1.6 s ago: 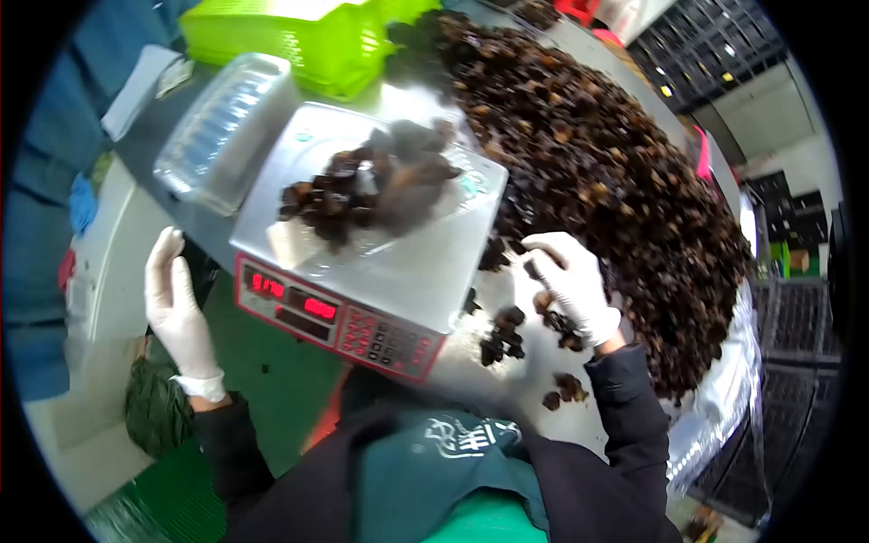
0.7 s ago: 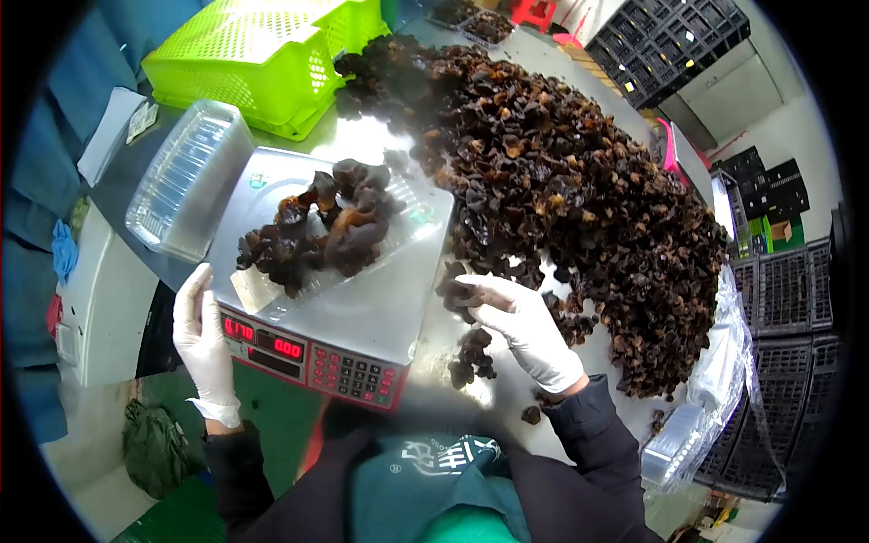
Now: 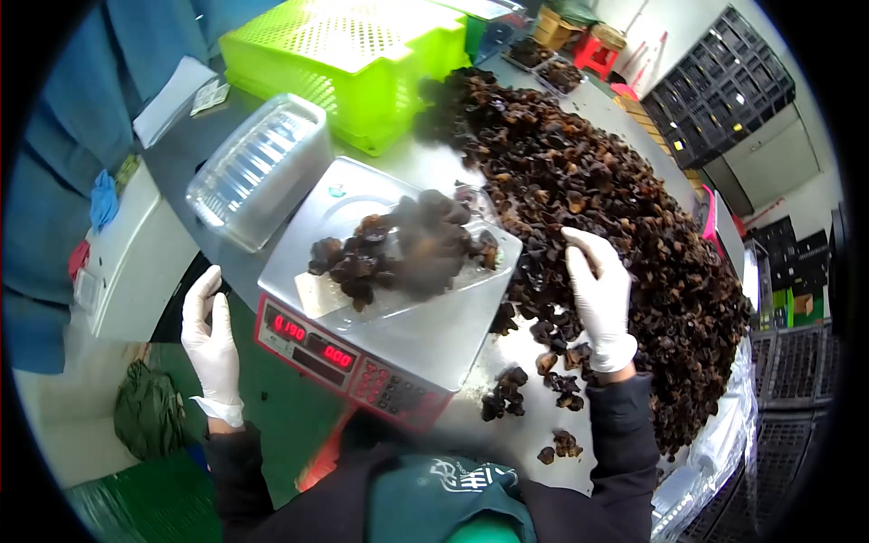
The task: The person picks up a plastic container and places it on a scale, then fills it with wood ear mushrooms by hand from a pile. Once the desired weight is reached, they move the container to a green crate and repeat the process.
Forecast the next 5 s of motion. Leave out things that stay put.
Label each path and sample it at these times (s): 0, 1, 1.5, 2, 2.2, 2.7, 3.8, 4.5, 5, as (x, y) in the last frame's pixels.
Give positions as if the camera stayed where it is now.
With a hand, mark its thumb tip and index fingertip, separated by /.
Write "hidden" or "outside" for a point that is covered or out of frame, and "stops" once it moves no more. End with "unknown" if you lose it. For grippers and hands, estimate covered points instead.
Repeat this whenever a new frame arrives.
clear plastic container: (405, 252) (382, 182) (372, 54) (369, 16) stops
clear plastic container: hidden hidden hidden (254, 151) (261, 150) (353, 189) (393, 221) stops
left hand: (218, 297)/(212, 269) (295, 216)/(294, 208) (302, 54)/(304, 50) (269, 186)/(259, 186) (256, 175)/(253, 185) (317, 220)/(313, 217) (567, 413)/(584, 394) (604, 327)/(620, 309) (589, 344)/(607, 328)
right hand: (574, 252)/(569, 234) (479, 183)/(482, 184) (433, 74)/(431, 77) (476, 159)/(463, 148) (573, 273)/(556, 259) (578, 476)/(585, 468) (576, 411)/(583, 397) (617, 348)/(623, 339) (624, 360)/(626, 354)

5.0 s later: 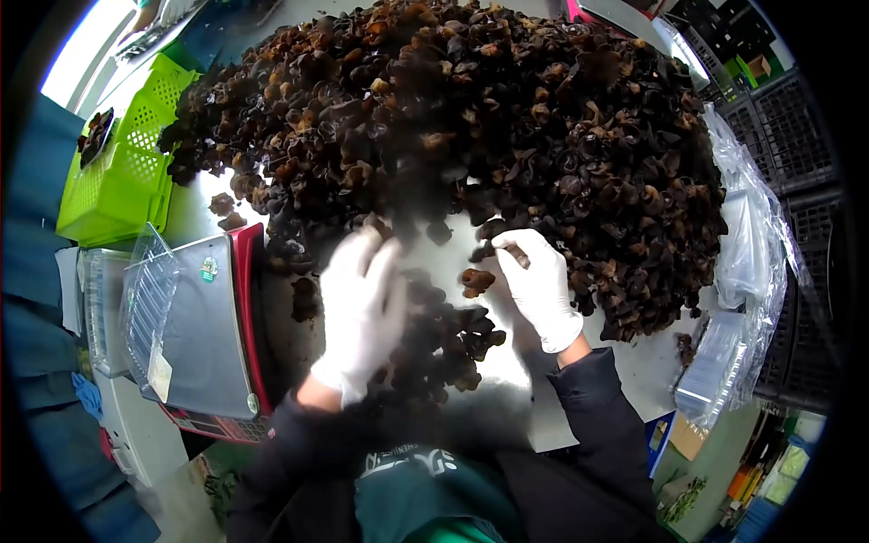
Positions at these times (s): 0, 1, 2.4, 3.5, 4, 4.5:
handful of wood ear mushrooms: (437, 346) (437, 346) (438, 344) (136, 322) (143, 308) (147, 311)
left hand: (395, 278)/(399, 244) (421, 242)/(426, 194) (417, 369)/(425, 287) (146, 349)/(112, 310) (150, 359)/(109, 307) (95, 385)/(89, 371)
right hand: (501, 252)/(499, 242) (477, 227)/(458, 197) (457, 359)/(455, 283) (144, 332)/(117, 306) (141, 319)/(125, 265) (187, 230)/(190, 217)

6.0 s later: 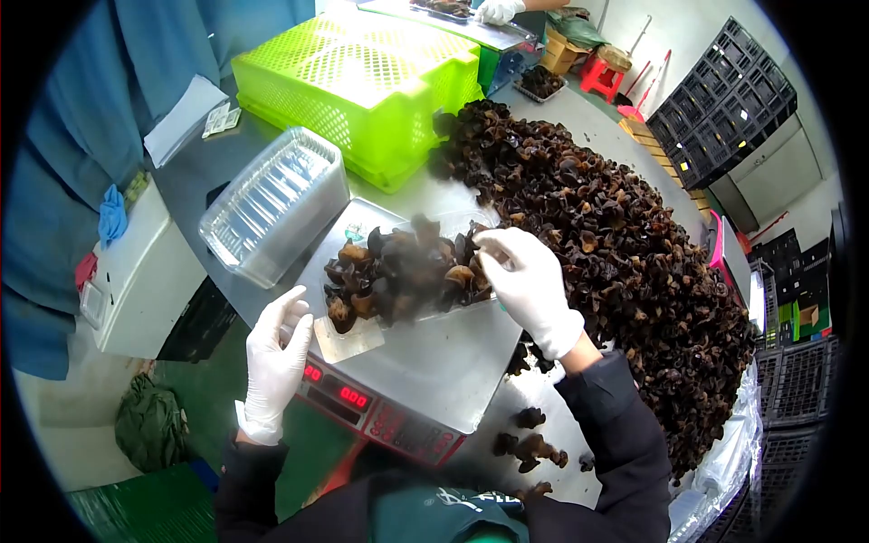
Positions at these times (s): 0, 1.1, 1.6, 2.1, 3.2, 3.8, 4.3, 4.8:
clear plastic container: (410, 271) (410, 271) (410, 254) (391, 106) (392, 56) stops
clear plastic container: hidden hidden hidden hidden (257, 170) (254, 173) (374, 271) (376, 267)
handful of wood ear mushrooms: (405, 274) (405, 274) (406, 255) (388, 99) (392, 53) stops
wood ear mushroom piece: hidden hidden hidden hidden (624, 457) (609, 455) (613, 481) hidden
left hand: (309, 321)/(302, 291) (257, 318)/(255, 298) (328, 298)/(322, 293) (309, 105)/(311, 106) (265, 209)/(263, 219) (256, 183)/(253, 183) (462, 422)/(493, 405) (530, 469)/(562, 419)
right hand: (484, 256)/(479, 243) (597, 234)/(581, 240) (501, 249)/(506, 255) (468, 117)/(465, 123) (628, 474)/(635, 467) (608, 454)/(615, 447) (607, 482)/(615, 472) (531, 525)/(584, 491)

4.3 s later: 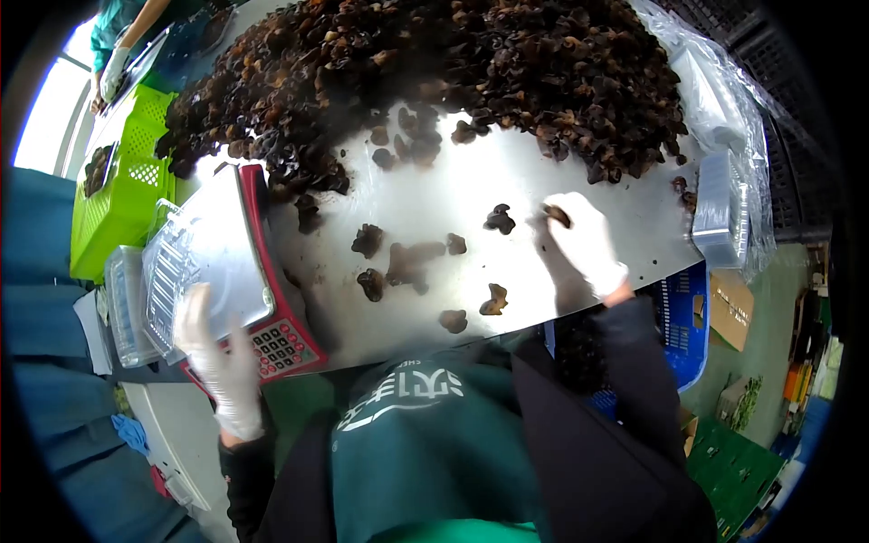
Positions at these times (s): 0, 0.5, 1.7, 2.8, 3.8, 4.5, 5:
handful of wood ear mushrooms: hidden (428, 266) (428, 266) (428, 266) (445, 232) (435, 229) (459, 212)
left hand: (226, 316)/(205, 287) (414, 288)/(366, 217) (331, 90)/(311, 58) (336, 113)/(318, 96) (425, 223)/(409, 178) (480, 258)/(478, 229) (435, 215)/(453, 187)
right hand: (553, 222)/(550, 203) (504, 341)/(516, 256) (432, 99)/(410, 86) (392, 94)/(360, 83) (471, 158)/(441, 144) (495, 190)/(473, 173) (533, 185)/(509, 159)

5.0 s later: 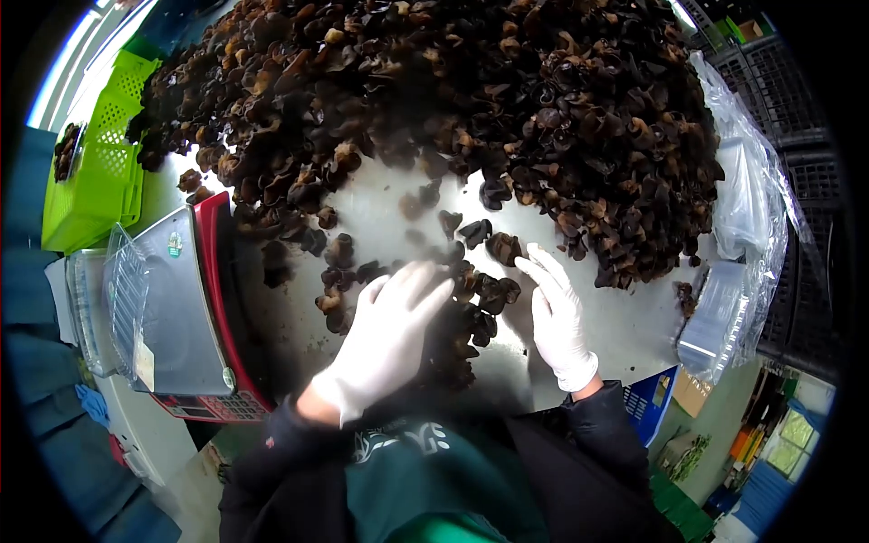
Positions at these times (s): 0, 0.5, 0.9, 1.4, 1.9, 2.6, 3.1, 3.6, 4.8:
handful of wood ear mushrooms: (445, 319) (421, 326) (416, 344) (429, 326) (429, 326) (406, 321) (415, 320) (431, 315) (110, 311)
left hand: (418, 318)/(445, 291) (352, 336)/(362, 302) (390, 365)/(392, 320) (374, 247)/(393, 230) (400, 261)/(406, 249) (459, 404)/(471, 358) (409, 370)/(376, 274) (423, 351)/(420, 277) (123, 333)/(91, 293)
right hand: (537, 295)/(520, 260) (526, 283)/(508, 255) (437, 274)/(443, 254) (521, 308)/(522, 298) (649, 354)/(652, 334) (578, 363)/(610, 313) (438, 352)/(474, 242) (440, 355)/(435, 271) (126, 304)/(105, 285)

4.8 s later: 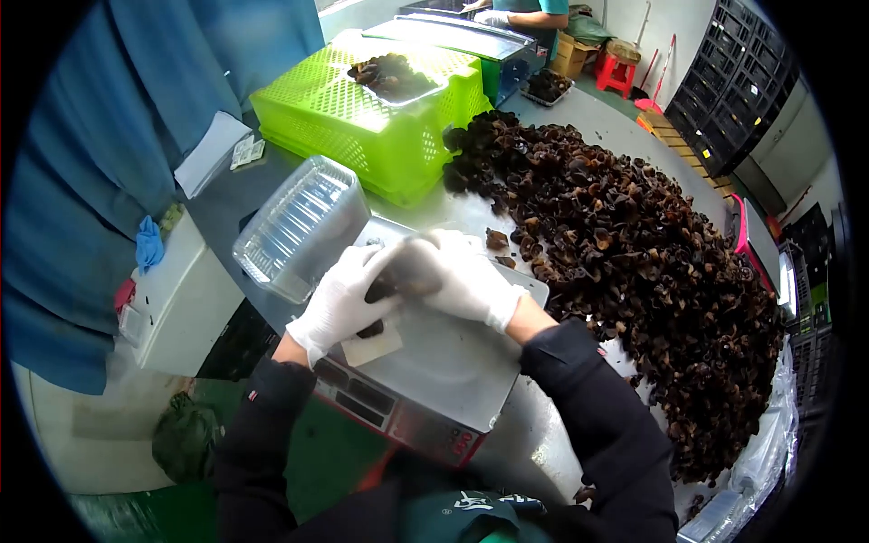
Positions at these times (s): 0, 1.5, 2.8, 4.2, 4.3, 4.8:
clear plastic container: (405, 271) (405, 271) (426, 303) stops
handful of wood ear mushrooms: (401, 276) (446, 324) (421, 298) (439, 299) stops
left hand: (392, 303)/(403, 244) (371, 328)/(375, 291) (348, 355)/(345, 344) (592, 471)/(619, 450) (597, 469)/(620, 452) (598, 459)/(620, 444)
right hand: (418, 286)/(411, 250) (554, 521)/(574, 498) (484, 330)/(478, 318) (611, 491)/(628, 474) (604, 487)/(620, 472) (614, 486)/(612, 478)

